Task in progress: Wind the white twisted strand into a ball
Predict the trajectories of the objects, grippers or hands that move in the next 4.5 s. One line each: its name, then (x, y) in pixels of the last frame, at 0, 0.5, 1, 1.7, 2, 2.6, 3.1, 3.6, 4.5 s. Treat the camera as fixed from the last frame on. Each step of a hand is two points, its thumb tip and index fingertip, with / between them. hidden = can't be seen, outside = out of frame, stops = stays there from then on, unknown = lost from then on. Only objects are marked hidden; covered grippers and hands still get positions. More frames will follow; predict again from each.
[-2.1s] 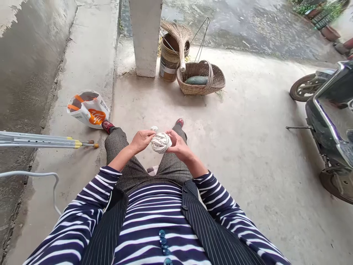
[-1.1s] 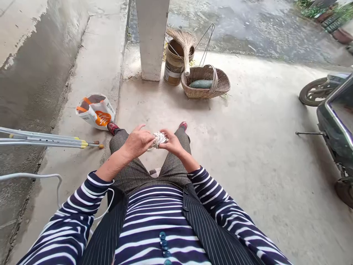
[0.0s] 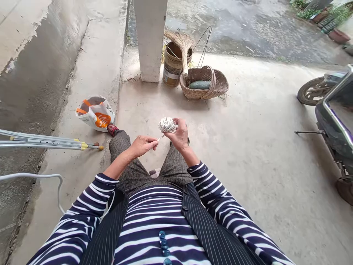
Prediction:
ball of white twisted yarn: (167, 126) (161, 143) (162, 142) (174, 124) (165, 141) (162, 142) (167, 134) (163, 143) (176, 121)
loose end of white twisted yarn: (159, 138) (152, 142) (148, 139) (142, 133) (137, 133) (141, 137) (141, 137) (149, 137) (166, 137)
left hand: (159, 143)/(155, 151) (157, 136)/(156, 139) (156, 136)/(159, 139) (162, 146)/(159, 152) (158, 141)/(158, 145) (158, 141)/(158, 146) (160, 149)/(156, 156) (159, 139)/(159, 142) (164, 141)/(161, 149)
right hand: (164, 131)/(172, 122) (165, 147)/(164, 138) (166, 149)/(162, 132) (168, 130)/(177, 120) (165, 147)/(164, 137) (165, 151)/(162, 133) (163, 138)/(170, 129) (162, 150)/(162, 137) (171, 128)/(180, 114)

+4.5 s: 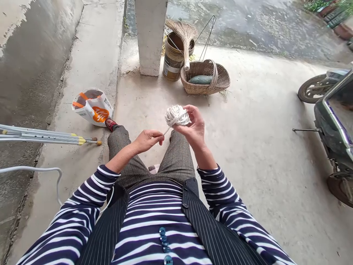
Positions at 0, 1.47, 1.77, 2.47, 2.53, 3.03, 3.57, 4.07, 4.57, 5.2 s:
ball of white twisted yarn: (177, 116) (168, 129) (169, 129) (172, 129) (173, 128) (170, 129) (162, 140) (164, 131) (162, 134) (161, 138)
loose end of white twisted yarn: (165, 132) (145, 134) (149, 136) (161, 142) (161, 142) (163, 144) (161, 143) (160, 141) (159, 140) hidden
left hand: (164, 137)/(161, 145) (158, 144)/(156, 151) (160, 146)/(158, 152) (164, 131)/(164, 136) (164, 132)/(163, 138) (162, 141)/(160, 146) (159, 131)/(160, 136) (157, 128)/(158, 132) (158, 128)/(155, 137) (158, 128)/(159, 132)
right hand: (172, 124)/(181, 109) (164, 135)/(171, 124) unknown

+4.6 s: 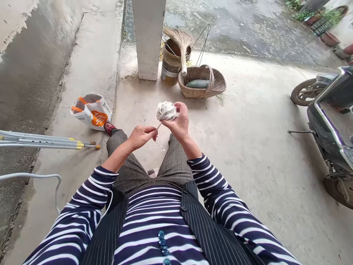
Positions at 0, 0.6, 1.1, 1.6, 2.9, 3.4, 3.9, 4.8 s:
ball of white twisted yarn: (162, 138) (160, 141) (157, 143) (161, 137) (164, 105) (165, 95) (165, 97) (164, 99)
loose end of white twisted yarn: (158, 144) hidden hidden hidden (149, 130) (150, 128) (151, 126) (156, 129)
left hand: (157, 133)/(155, 141) (157, 132)/(158, 136) (156, 133)/(157, 134) (157, 128)/(157, 130) (154, 102)/(151, 107) unknown

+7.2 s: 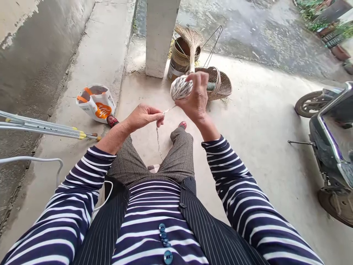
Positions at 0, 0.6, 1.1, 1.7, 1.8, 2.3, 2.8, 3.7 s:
ball of white twisted yarn: (181, 88) (165, 119) (164, 121) (162, 123) (164, 121) (186, 83) (160, 121) (168, 79)
loose end of white twisted yarn: (158, 137) (158, 140) (157, 141) (161, 144) (159, 144) (157, 141) (150, 133) (152, 136)
left hand: (166, 116)/(161, 124) (159, 108)/(155, 112) (162, 121)/(155, 131) (159, 112)/(156, 117) (160, 113)/(156, 118) (159, 120)/(154, 128) (156, 107)/(151, 113) (154, 112)/(148, 120)
right hand: (178, 101)/(188, 84) (174, 120)/(163, 109) unknown

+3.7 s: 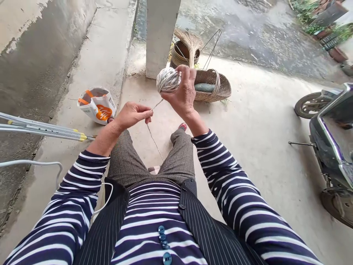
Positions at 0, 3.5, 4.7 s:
ball of white twisted yarn: (168, 81) (158, 102) (170, 71)
loose end of white twisted yarn: (152, 138) (161, 140) (149, 145)
left hand: (154, 113)/(149, 121) (165, 123)/(164, 129) (147, 81)/(145, 81)
right hand: (160, 92)/(168, 74) (161, 101)/(158, 99) (178, 79)/(171, 67)

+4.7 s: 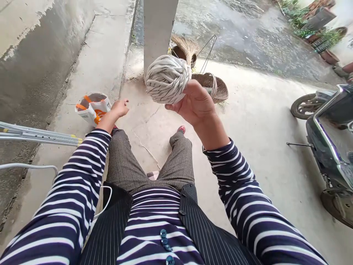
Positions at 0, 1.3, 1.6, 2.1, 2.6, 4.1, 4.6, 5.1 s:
ball of white twisted yarn: (167, 79) (168, 100) (164, 116) (159, 130) (177, 100) (168, 111) (165, 138) (175, 115)
loose end of white twisted yarn: (148, 151) (152, 144) (149, 146) (149, 148) (155, 149) (155, 144) (156, 150) (154, 141)
left hand: (145, 88)/(143, 88) (157, 130)/(154, 138) (151, 126)/(148, 133) (152, 124)/(152, 128) (156, 132)/(154, 138) (155, 129)/(153, 136) (158, 129)/(156, 134) (157, 131)/(156, 131)
right hand: (175, 88)/(168, 76) (163, 109)/(171, 93) (165, 125)/(166, 111) (165, 136)/(158, 118) (172, 109)/(178, 95) (165, 119)/(168, 104) (172, 139)/(160, 133) (182, 117)/(173, 112)

